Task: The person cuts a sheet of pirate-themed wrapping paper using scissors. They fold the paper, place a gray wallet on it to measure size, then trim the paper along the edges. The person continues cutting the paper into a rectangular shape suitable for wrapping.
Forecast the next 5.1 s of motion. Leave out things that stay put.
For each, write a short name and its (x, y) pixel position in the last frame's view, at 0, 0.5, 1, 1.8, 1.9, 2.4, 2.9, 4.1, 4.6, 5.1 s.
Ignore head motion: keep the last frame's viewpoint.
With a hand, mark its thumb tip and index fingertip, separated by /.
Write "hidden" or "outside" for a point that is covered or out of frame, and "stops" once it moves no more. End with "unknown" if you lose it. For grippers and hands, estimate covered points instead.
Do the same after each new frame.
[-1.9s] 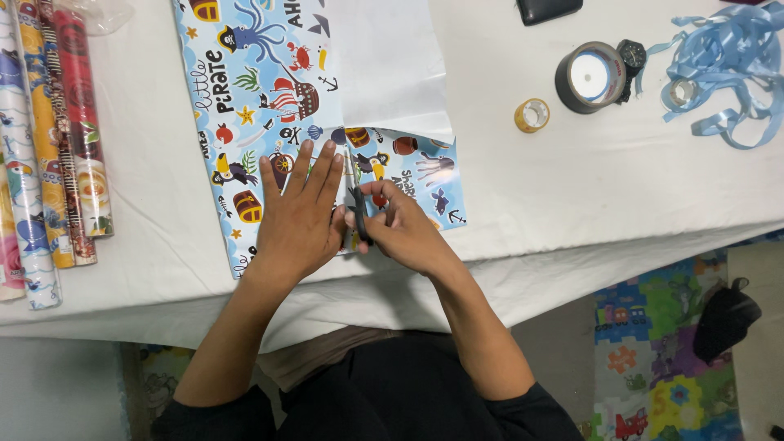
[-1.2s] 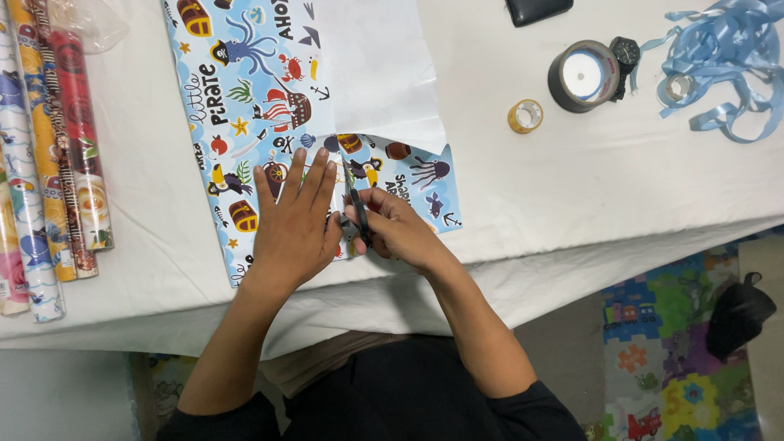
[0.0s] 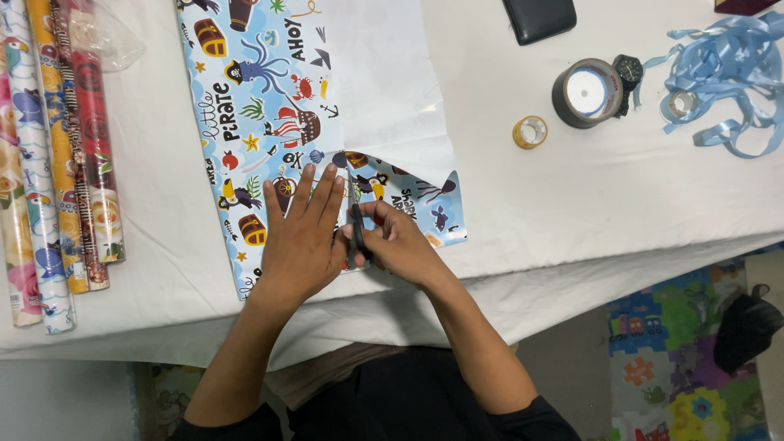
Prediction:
black-handled scissors: (354, 213) (354, 210) (354, 212) (352, 209) (352, 209) (351, 202) (351, 203) (355, 189) stops
right hand: (346, 230)/(347, 218) (346, 230)/(345, 215) (345, 230)/(347, 216) (346, 227)/(345, 214) (343, 229)/(343, 211) (345, 218)/(345, 206) (345, 224)/(346, 207) (354, 205)/(357, 222) (347, 202)/(348, 216) (347, 207)/(341, 215)

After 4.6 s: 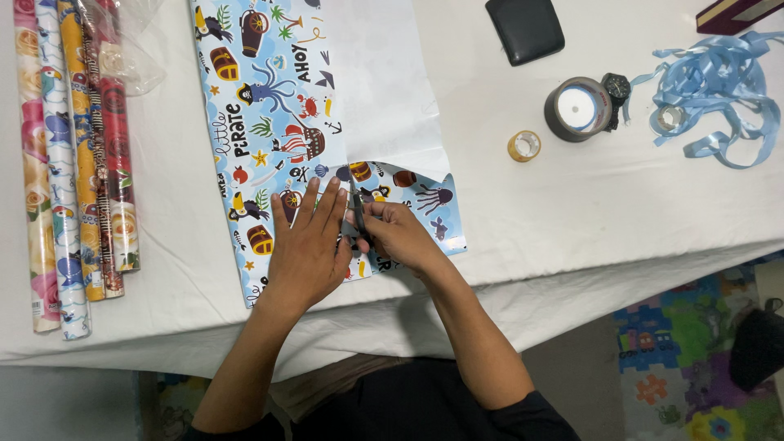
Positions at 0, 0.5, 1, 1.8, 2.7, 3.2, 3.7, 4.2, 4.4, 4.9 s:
black-handled scissors: (356, 203) (357, 202) (411, 203) (395, 207) (358, 218) (385, 215) (420, 203) (468, 159) (461, 165) (461, 162)
pirate wrapping paper sheet: (326, 137) (325, 137) (327, 139) (325, 135) (252, 143) stops
gray notebook-style wallet: hidden hidden hidden hidden (290, 254) (300, 243) (316, 241) (318, 239) (315, 240) (305, 246)
left hand: (343, 242)/(339, 191) (343, 242)/(339, 192) (371, 299)/(348, 210) (317, 292)/(312, 256) (185, 284)/(156, 270) (324, 275)/(298, 237) (330, 276)/(280, 227) (331, 278)/(289, 226) (324, 280)/(287, 227) (311, 283)/(280, 228)
right hand: (350, 215)/(352, 229) (350, 220)/(345, 228) (398, 226)/(395, 207) (383, 235)/(395, 199) (360, 244)/(365, 202) (387, 235)/(393, 193) (419, 227)/(427, 187) (470, 190)/(486, 160) (472, 185)/(474, 167) (468, 189)/(479, 147)

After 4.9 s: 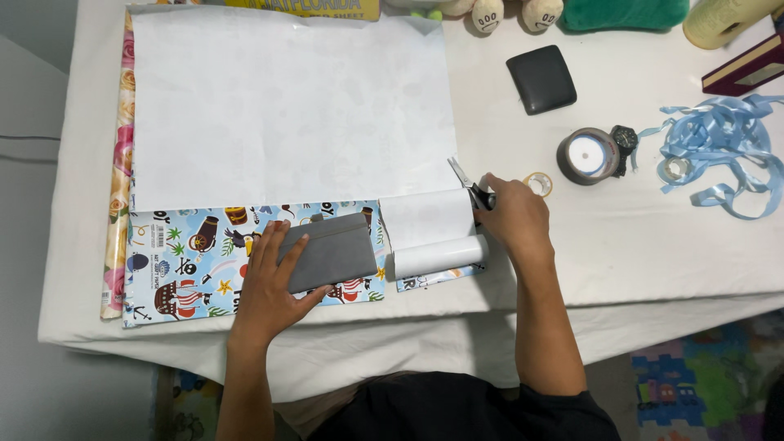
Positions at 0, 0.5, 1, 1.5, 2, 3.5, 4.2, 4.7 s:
pirate wrapping paper sheet: (296, 157) (296, 157) (296, 157) (296, 157) (296, 157) (321, 159) (324, 167) (333, 171)
gray notebook-style wallet: (326, 252) (327, 251) (329, 253) (327, 254) (384, 252) (457, 212) (436, 205) (414, 214)
left hand: (328, 288)/(306, 235) (331, 288)/(307, 234) (333, 291)/(305, 234) (331, 290)/(302, 237) (385, 294)/(357, 238) (382, 257)/(364, 213) (356, 256)/(329, 214) (366, 254)/(338, 215)
right hand: (478, 213)/(490, 176) (466, 208)/(476, 202) (452, 209)/(468, 214) (453, 213)/(463, 198) (454, 218)/(452, 205) (482, 191)/(487, 178) (474, 201)/(489, 186) (446, 225)/(463, 206)

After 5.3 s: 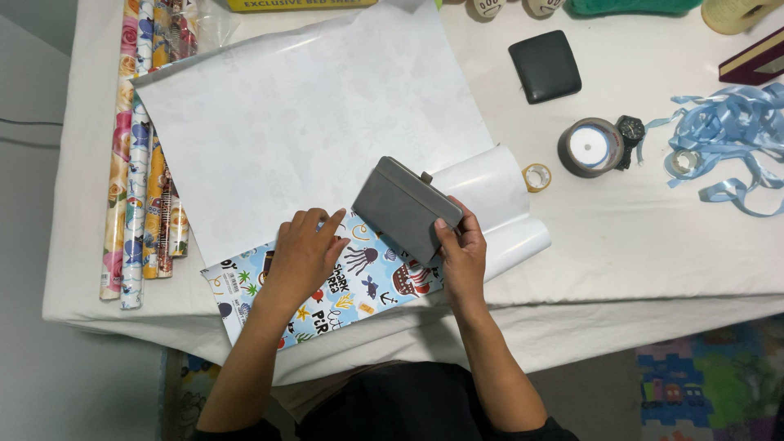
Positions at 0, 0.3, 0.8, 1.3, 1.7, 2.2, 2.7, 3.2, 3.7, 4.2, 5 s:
pirate wrapping paper sheet: (333, 172) (328, 170) (331, 177) (339, 173) (340, 178) (341, 186) (345, 192) (343, 188) (333, 195) (332, 192) (306, 156)
gray notebook-style wallet: (407, 209) (402, 206) (399, 196) (397, 189) (398, 191) (395, 194) (399, 202) (398, 202) (393, 194) (396, 186) (423, 152)
left hand: (347, 244)/(343, 212) (304, 219)/(292, 186) (301, 175)/(289, 147) (319, 102)/(314, 67) (305, 72)/(294, 33) (306, 104)/(306, 96) (333, 157)/(329, 122) (341, 157)/(303, 102) (332, 172)/(280, 108) (313, 155)/(278, 150) (221, 153)/(195, 156)
right hand: (441, 221)/(447, 200) (438, 220)/(444, 200) (431, 213)/(440, 194) (425, 212)/(437, 193) (428, 213)/(438, 195) (424, 213)/(436, 194) (425, 229)/(440, 210) (421, 231)/(436, 213) (419, 218)/(435, 199) (425, 200)/(438, 179) (448, 172)/(464, 156)

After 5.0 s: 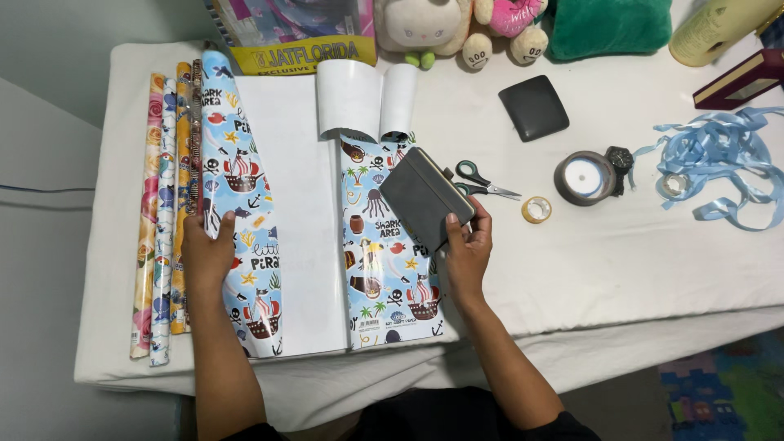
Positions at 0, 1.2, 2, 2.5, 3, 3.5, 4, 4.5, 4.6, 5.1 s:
black-handled scissors: (485, 186) (485, 186) (485, 186) (500, 180) (492, 183) (488, 194) (498, 228) (406, 230) (406, 227) (447, 224)
gray notebook-style wallet: (425, 198) (419, 174) (451, 156) (450, 162) (450, 162) (450, 162) (450, 162) (450, 162) (448, 165) (469, 153)
left hand: (232, 214)/(207, 218) (386, 273)/(371, 237) (376, 266)/(366, 236) (376, 267)/(367, 238) (373, 267)/(363, 241) (374, 273)/(358, 244) (379, 281)/(363, 250) stops
right hand: (452, 217)/(466, 199) (432, 206)/(454, 186) (474, 182)/(484, 169) (488, 190)/(489, 164) (479, 196)/(489, 169) (478, 213)/(489, 182) (495, 239)/(499, 225) (412, 231)/(408, 194) (407, 217)/(411, 185) (438, 210)/(450, 187)

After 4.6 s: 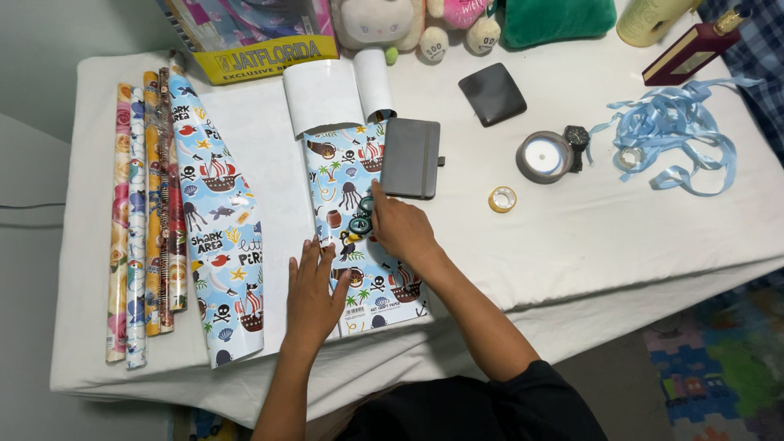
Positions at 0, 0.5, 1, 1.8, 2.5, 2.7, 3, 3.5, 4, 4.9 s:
black-handled scissors: (374, 220) (414, 217) (432, 220) (394, 277) (448, 250) (426, 256) (437, 237) (445, 229) (408, 279) (445, 243)
pirate wrapping paper sheet: (296, 206) (296, 206) (296, 206) (296, 206) (295, 204) (298, 207) (312, 193) (311, 194) (310, 197) (288, 224)
gray notebook-style wallet: (410, 158) (430, 146) stops
left hand: (347, 274)/(331, 246) (348, 275)/(330, 247) (348, 274)/(331, 247) (328, 362)/(332, 330) (330, 342)/(332, 313) (337, 343)/(339, 312) (356, 327)/(359, 292) (352, 326)/(360, 297) (363, 329)/(361, 301) (343, 345)/(332, 307)
right hand: (374, 211)/(377, 180) (403, 202)/(414, 180) (416, 204)/(426, 197) (406, 267)/(407, 267) (442, 255)/(458, 226) (410, 255)/(414, 235) (416, 251)/(426, 221) (423, 236)/(437, 210) (407, 296)/(393, 268) (412, 241)/(425, 232)

